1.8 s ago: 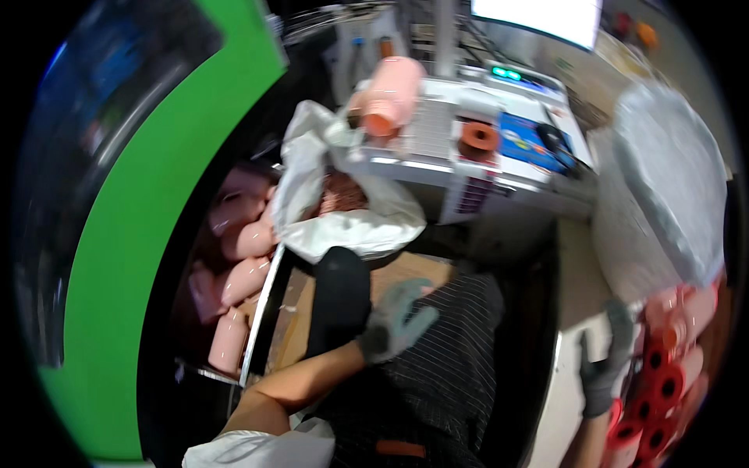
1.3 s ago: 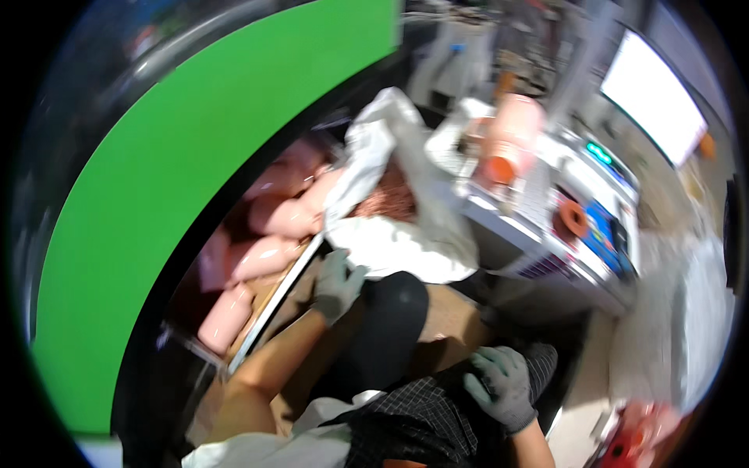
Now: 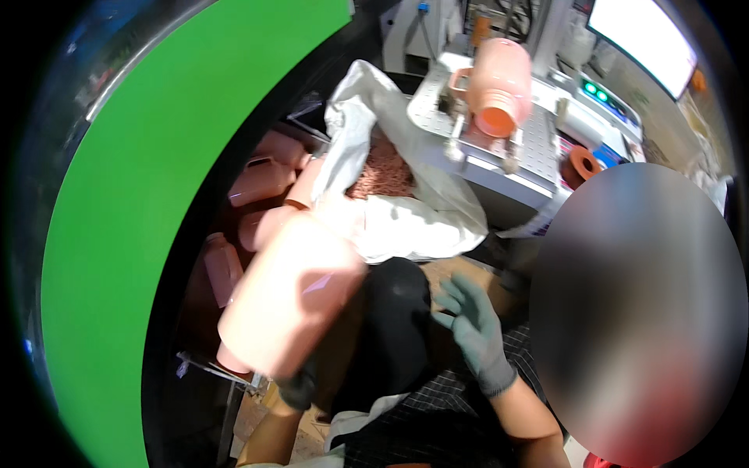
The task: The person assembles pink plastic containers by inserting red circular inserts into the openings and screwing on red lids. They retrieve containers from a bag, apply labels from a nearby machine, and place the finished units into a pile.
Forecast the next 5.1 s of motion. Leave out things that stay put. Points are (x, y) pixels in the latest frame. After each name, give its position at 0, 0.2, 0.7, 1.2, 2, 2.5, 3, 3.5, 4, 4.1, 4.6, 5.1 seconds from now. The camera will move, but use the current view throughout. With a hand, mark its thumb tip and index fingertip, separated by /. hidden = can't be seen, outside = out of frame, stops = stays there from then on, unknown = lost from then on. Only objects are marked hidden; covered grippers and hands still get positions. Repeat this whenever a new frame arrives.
pink container with handle: (293, 292) (405, 340) (460, 413) (416, 396) (471, 368) (480, 368) (490, 370) (486, 366) (486, 362) (472, 362) (471, 363) (477, 369)
left hand: (306, 341)/(296, 321) (344, 343)/(340, 318) (433, 369)/(425, 370) (402, 359)/(402, 369) (442, 351)/(440, 343) (444, 341)/(439, 335) (459, 342)/(454, 339) (452, 337)/(451, 333) (454, 332)/(455, 330) (446, 326)/(447, 325) (455, 328)/(454, 328) (463, 338)/(462, 334)
right hand: (454, 320)/(452, 285) (509, 344)/(489, 283) (488, 442)/(505, 423) (538, 424)/(538, 417) unknown

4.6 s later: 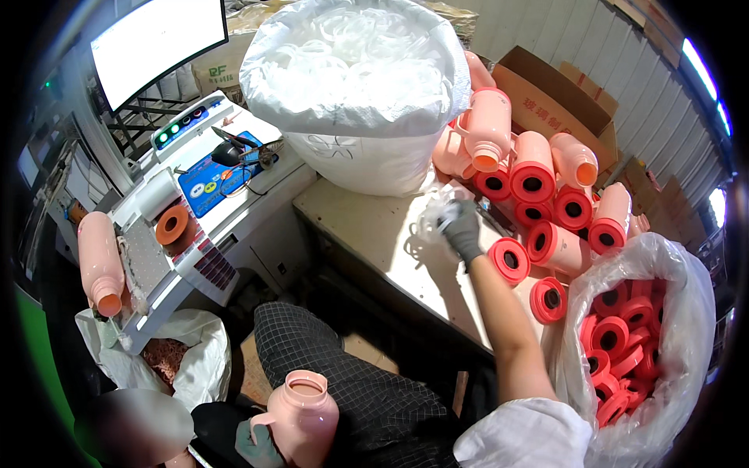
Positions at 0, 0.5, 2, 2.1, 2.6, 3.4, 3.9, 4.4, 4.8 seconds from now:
pink container with handle: (302, 418) (305, 417) hidden hidden (283, 419) (243, 436) (245, 445) (255, 446) (259, 444)
bunch of translucent white rings: (435, 219) (418, 219) (411, 230) stops
translucent white ring: hidden hidden (426, 274) (426, 274) (284, 349) (265, 440) (271, 442) (277, 443) (282, 444)
left hand: (259, 421)/(264, 417) (261, 424)/(263, 419) (278, 421)/(246, 380) (281, 418)/(250, 378) (303, 421)/(239, 382) (287, 448)/(255, 443) (239, 430)/(225, 424) (251, 429)/(246, 424) (261, 423)/(248, 407)
right hand: (438, 214)/(449, 200) (418, 233)/(425, 191) (433, 272)/(438, 264) (432, 272)/(436, 265) (305, 367)/(305, 357) (292, 454)/(259, 439) (267, 453)/(261, 435) (274, 455)/(274, 437) (284, 453)/(276, 433)

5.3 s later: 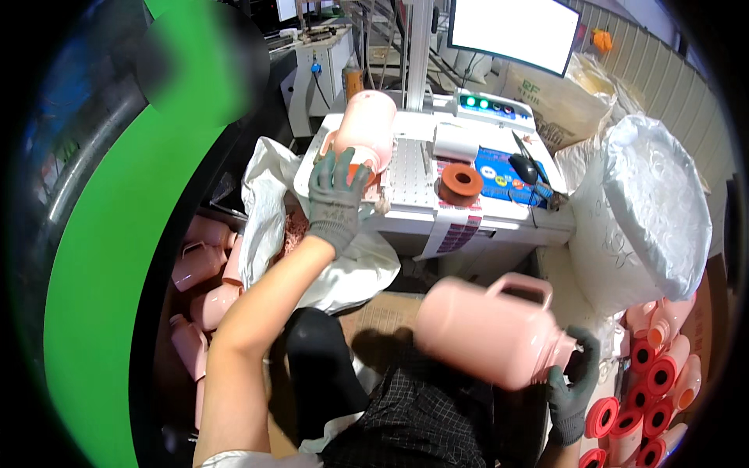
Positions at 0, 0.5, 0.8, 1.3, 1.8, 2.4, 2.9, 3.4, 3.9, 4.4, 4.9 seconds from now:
pink container with handle: (365, 132) (339, 360) (337, 384) (338, 385) (390, 395) (426, 349) (454, 374) (492, 367) (485, 383) (633, 386) hidden
pink container with handle: (491, 333) (379, 130) (366, 136) (364, 132) stops
red screw lid: (602, 418) (602, 418) (602, 418) (602, 418) (602, 418) (592, 381) (514, 368) (555, 361) (545, 381) (578, 414) hidden
left hand: (367, 205)/(367, 172) (349, 372)/(339, 347) (352, 385)/(337, 351) (353, 390)/(346, 345) (339, 393)/(355, 347) (348, 342)/(348, 315) (382, 384)/(374, 347) (350, 341)/(353, 333) (404, 379)/(409, 359) (445, 396)/(424, 318) (258, 340)/(241, 335)
right hand: (542, 367)/(570, 330) (411, 198)/(391, 176) (356, 191)/(346, 181) (354, 189)/(346, 183) (441, 340)/(457, 316) (580, 388)/(595, 378) (478, 406)/(507, 370) (534, 383)/(545, 350) (482, 408)/(508, 374) (589, 397)/(596, 387) (598, 337)/(595, 330)

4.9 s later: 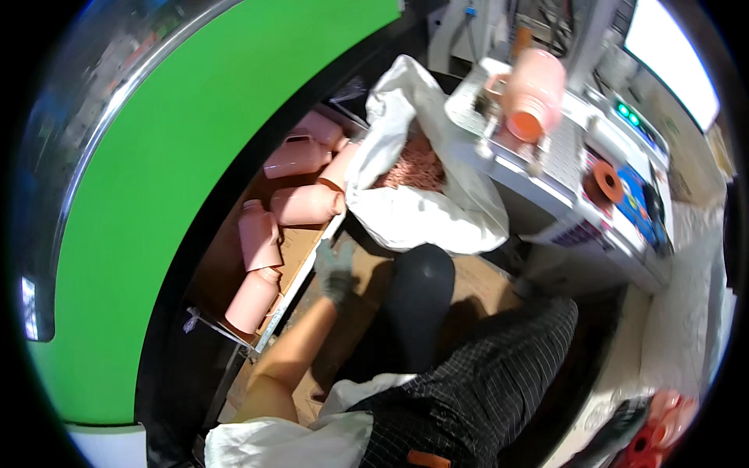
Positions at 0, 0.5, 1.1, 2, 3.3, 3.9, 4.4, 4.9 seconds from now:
pink container with handle: (305, 205) (314, 198) (415, 337) (371, 332) (527, 363) (543, 345) (533, 341) (520, 364)
translucent white ring: (584, 452) (584, 452) (584, 452) (584, 452) (574, 458) (500, 344) (501, 338) (506, 335)
left hand: (353, 246)/(335, 235) (337, 208)/(337, 189) (440, 366)/(468, 337) (414, 368)/(425, 342) (468, 361)/(475, 306) (475, 376)/(483, 360) (468, 374)/(492, 353) (453, 357)/(456, 353)
right hand: (628, 404)/(628, 397) (535, 341)/(536, 322) (417, 394)/(438, 364) (408, 374)/(411, 365) (574, 453)/(577, 456) (512, 348)/(525, 318) (488, 385)/(503, 360) (506, 345)/(512, 325)

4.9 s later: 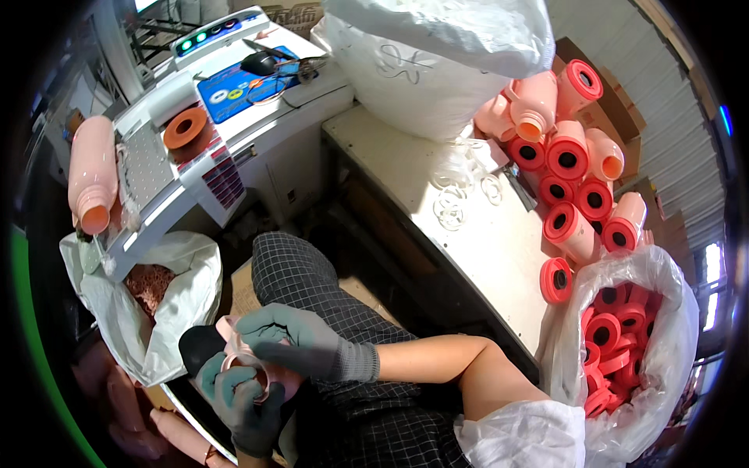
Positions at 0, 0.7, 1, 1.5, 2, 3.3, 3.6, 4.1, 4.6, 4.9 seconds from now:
pink container with handle: (260, 366) (232, 373) (228, 382) (228, 377) (236, 377) (316, 352) (316, 356) (301, 344) (273, 358) (273, 354)
translucent white ring: (242, 351) (237, 366) (234, 373) (227, 375) (244, 373) hidden hidden hidden hidden hidden
small red and white label: hidden hidden hidden hidden hidden hidden hidden (200, 190) (238, 371) (250, 349)
left hand: (271, 386)/(259, 389) (276, 388)/(254, 380) (289, 390)/(264, 383) (279, 385)/(243, 367) (259, 377)/(241, 366) (224, 163)/(210, 156) (225, 160)/(212, 155) (218, 182)/(209, 178) (234, 376)/(236, 380) (231, 377)/(233, 390)
right hand: (258, 350)/(247, 329) (253, 389)/(228, 358) (291, 406)/(260, 382) (291, 395)/(282, 379) (288, 388)/(277, 375) (400, 380)/(380, 326) (399, 383)/(376, 333) (387, 386)/(376, 319) (358, 381)/(335, 338) (360, 377)/(342, 323)

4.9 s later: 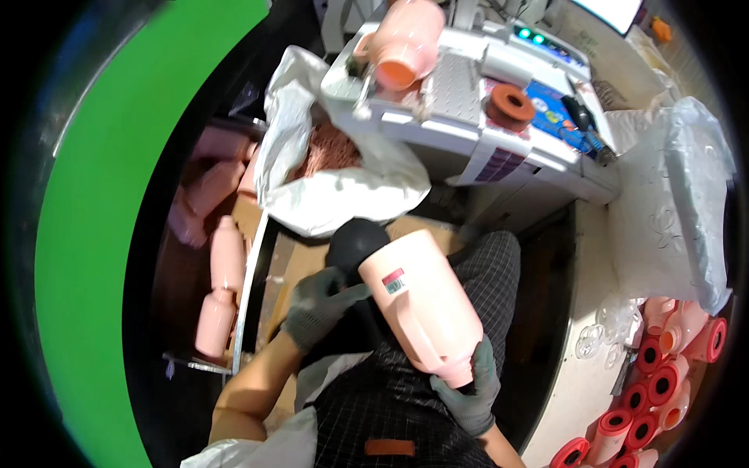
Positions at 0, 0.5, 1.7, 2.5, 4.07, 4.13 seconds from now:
pink container with handle: (406, 41) (406, 27) (360, 338) (384, 372) (446, 334) (442, 336)
pink container with handle: (423, 307) (552, 170) (390, 31) (407, 41) stops
red screw lid: (570, 455) (570, 455) (570, 455) outside (522, 346) (520, 345)
small red and white label: (394, 281) (546, 105) hidden hidden hidden hidden
left hand: (359, 282)/(344, 290) (392, 91)/(397, 67) (327, 323)/(349, 264) (378, 348)/(406, 309) (358, 291)/(387, 296) (367, 300)/(391, 302)
right hand: (437, 380)/(485, 338) (552, 266)/(610, 236) (364, 106)/(363, 61) (561, 452)/(573, 454) (495, 370)/(530, 335) (491, 375)/(526, 344)

